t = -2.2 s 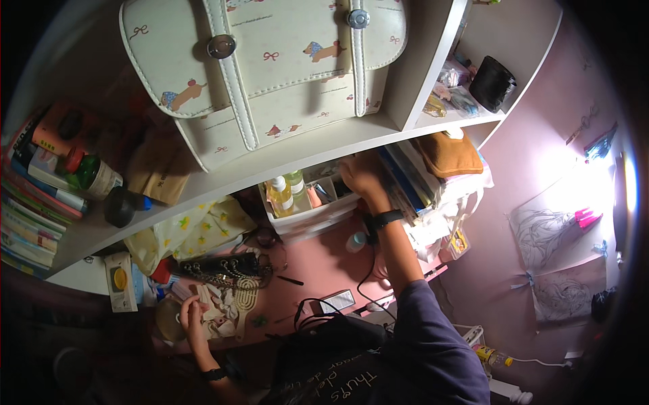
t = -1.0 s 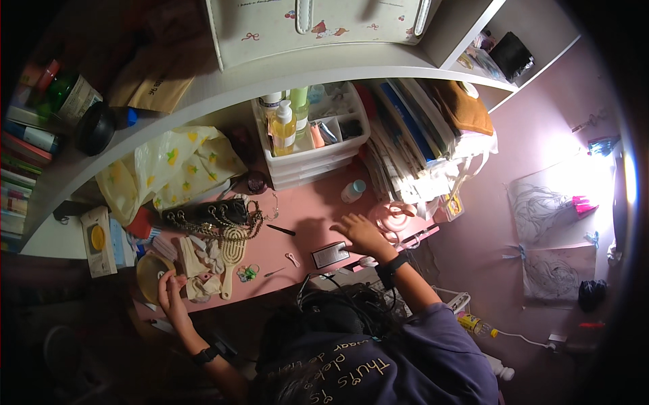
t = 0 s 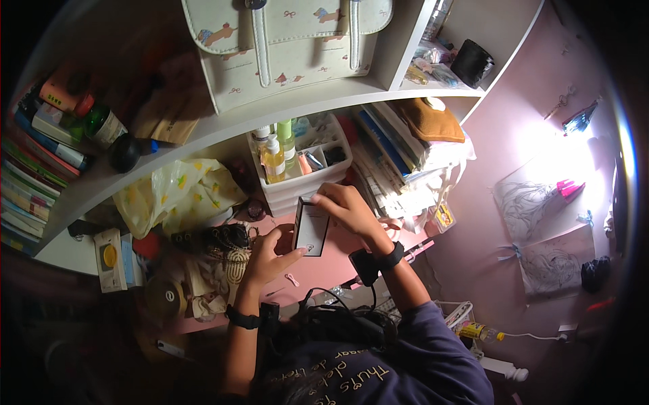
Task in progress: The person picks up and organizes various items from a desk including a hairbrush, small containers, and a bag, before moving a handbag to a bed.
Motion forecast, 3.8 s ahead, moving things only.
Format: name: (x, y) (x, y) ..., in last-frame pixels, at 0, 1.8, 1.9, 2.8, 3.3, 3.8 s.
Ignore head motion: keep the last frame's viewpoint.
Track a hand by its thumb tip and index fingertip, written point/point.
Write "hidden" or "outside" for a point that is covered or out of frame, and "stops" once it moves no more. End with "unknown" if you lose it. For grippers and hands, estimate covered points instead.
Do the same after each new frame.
small white box with black edges: (310, 227) (324, 146) (324, 142) (311, 151) (304, 142) (304, 142)
left hand: (304, 256)/(298, 230) (264, 223)/(256, 202) (258, 222)/(252, 203) (246, 227)/(245, 215) (187, 258)/(189, 250) (164, 308)/(164, 302)
right hand: (315, 201)/(324, 205) (330, 162)/(334, 141) (335, 150)/(339, 130) (312, 142)/(316, 122) (328, 167)/(326, 156) (279, 255)/(283, 247)

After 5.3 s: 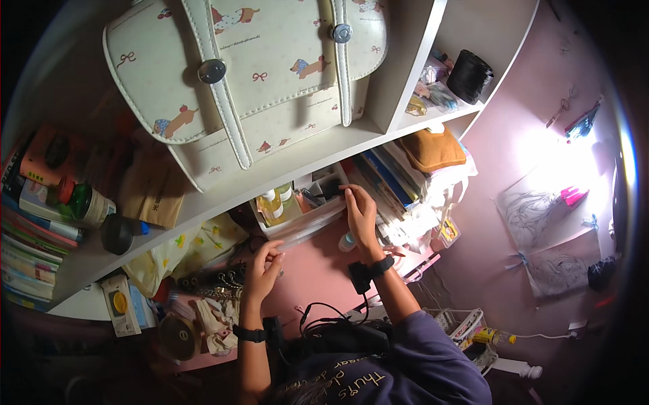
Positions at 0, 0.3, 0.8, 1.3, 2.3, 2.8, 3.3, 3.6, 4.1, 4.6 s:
black cosmetic pencil: (333, 192) (320, 188) (318, 189) (316, 200) (311, 200) (314, 193) (312, 198) hidden hidden hidden
small pink clip: (297, 311) (297, 311) (297, 311) (297, 311) (297, 311) (297, 311) (297, 311) (297, 311) (305, 308) (264, 295)
left hand: (283, 256)/(283, 243) (266, 256)/(266, 247) (262, 258)/(263, 250) (261, 261)/(261, 253) (215, 290)/(218, 283) (215, 294)/(217, 286) (210, 297)/(212, 289) (175, 336)/(174, 327) (182, 387)/(181, 381) (217, 328)/(216, 317)
right hand: (347, 190)/(341, 189) (332, 189)/(329, 185) (326, 190)/(331, 186) (330, 202)/(330, 198) (316, 203)/(313, 193) (322, 183)/(323, 178) (323, 191)/(322, 184) (302, 247)/(291, 237) (305, 302)/(300, 303) (277, 289)/(274, 283)

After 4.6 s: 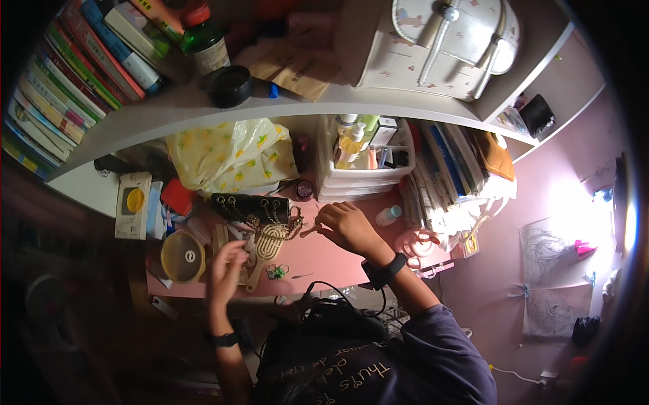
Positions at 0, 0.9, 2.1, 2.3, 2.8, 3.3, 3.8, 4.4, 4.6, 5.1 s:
small pink clip: (309, 231) (374, 197) hidden hidden hidden hidden hidden hidden hidden hidden
thin metal pick tool: (302, 275) (302, 275) (302, 275) (302, 275) (302, 275) (302, 275) (302, 266) (409, 164) (406, 162) (396, 159)
left hand: (242, 253)/(243, 243) (338, 206)/(343, 213) (202, 229)/(210, 231) (202, 230)/(210, 233) (199, 250)/(205, 250) (181, 296)/(185, 291) (178, 306)/(182, 301) (192, 257)/(198, 254) (197, 250)/(203, 247) (200, 247)/(205, 245)
right hand: (321, 232)/(320, 225) (385, 197)/(380, 202) (396, 138)/(401, 134) (391, 140)/(397, 139) (400, 151)/(400, 146) (304, 271)/(299, 265) (307, 260)/(306, 258) (413, 170)/(413, 168) (414, 168)/(414, 171) (402, 165)/(399, 164)

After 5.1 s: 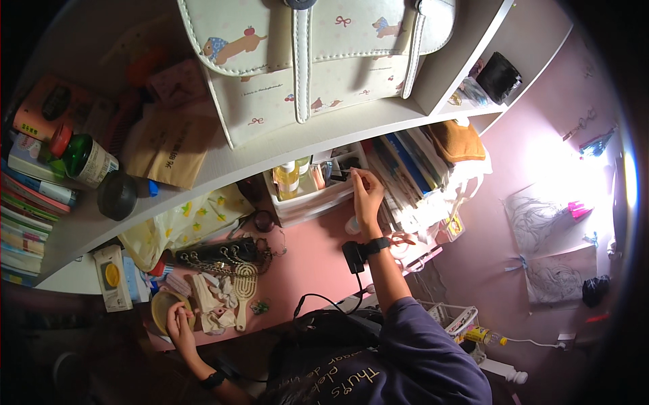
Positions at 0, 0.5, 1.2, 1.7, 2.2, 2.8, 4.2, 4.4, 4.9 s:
green charm keyring: (260, 308) (260, 308) (260, 308) (259, 307) (259, 291) (309, 280) hidden hidden hidden
left hand: (179, 307)/(184, 303) (178, 317)/(182, 312) (260, 306)/(258, 299) (253, 302)/(252, 302) (253, 290)/(245, 290) (283, 265)/(288, 258) (225, 244)/(228, 235) (203, 255)/(206, 247) (204, 259)/(209, 253)
right hand: (355, 172)/(352, 171) (345, 179)/(346, 177) (357, 218)/(358, 215) (369, 235)/(369, 231) (313, 253)/(307, 244) (309, 263)/(306, 251) unknown

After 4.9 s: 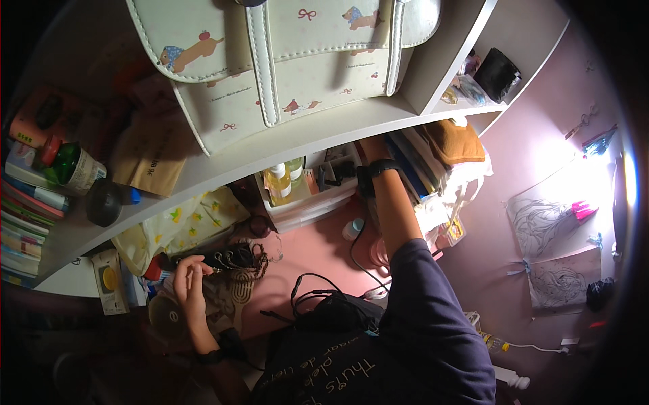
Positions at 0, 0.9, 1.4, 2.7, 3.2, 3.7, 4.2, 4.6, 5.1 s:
cream vented hairbrush: (241, 291) (241, 291) (241, 291) (213, 318) (209, 310) (263, 265) (261, 250) (263, 245) (336, 301)
left hand: (197, 264)/(202, 258) (186, 279)/(191, 273) (163, 338)/(165, 332) (222, 335)/(219, 335) (204, 348)/(201, 342) (245, 323)/(240, 312) (252, 304)/(247, 292) (243, 301)/(245, 293) (288, 342)/(293, 331)

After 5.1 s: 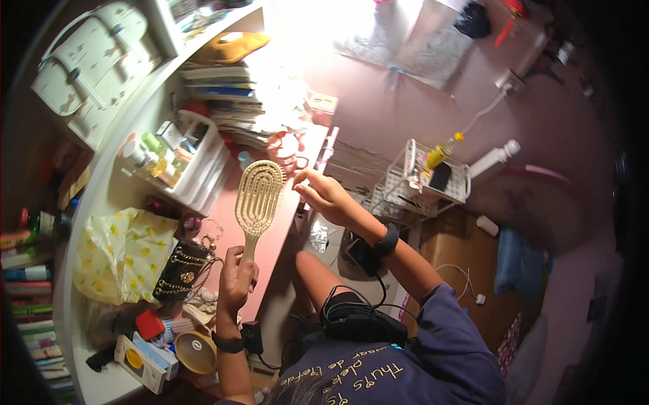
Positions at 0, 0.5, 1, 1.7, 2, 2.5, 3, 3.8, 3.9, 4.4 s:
cream vented hairbrush: (258, 206) (337, 183) (364, 198) (380, 203) (381, 202) (397, 210) (409, 228) (377, 219) stops
left hand: (250, 261)/(249, 252) (321, 237)/(320, 229) (344, 240)/(345, 236) (360, 241)/(359, 233) (365, 238)/(364, 235) (374, 246)/(376, 246) (378, 258)/(380, 256) (354, 257)/(357, 255) (358, 259)/(360, 256) (363, 260)/(364, 255)
right hand: (296, 188)/(297, 187) (337, 216)/(338, 227) (425, 188)/(414, 197) (384, 204)/(381, 205) (390, 204)/(390, 210) (423, 203)/(417, 209) (441, 195)/(438, 200) (412, 216)/(409, 211) (398, 224)/(394, 213) (380, 226)/(381, 220)

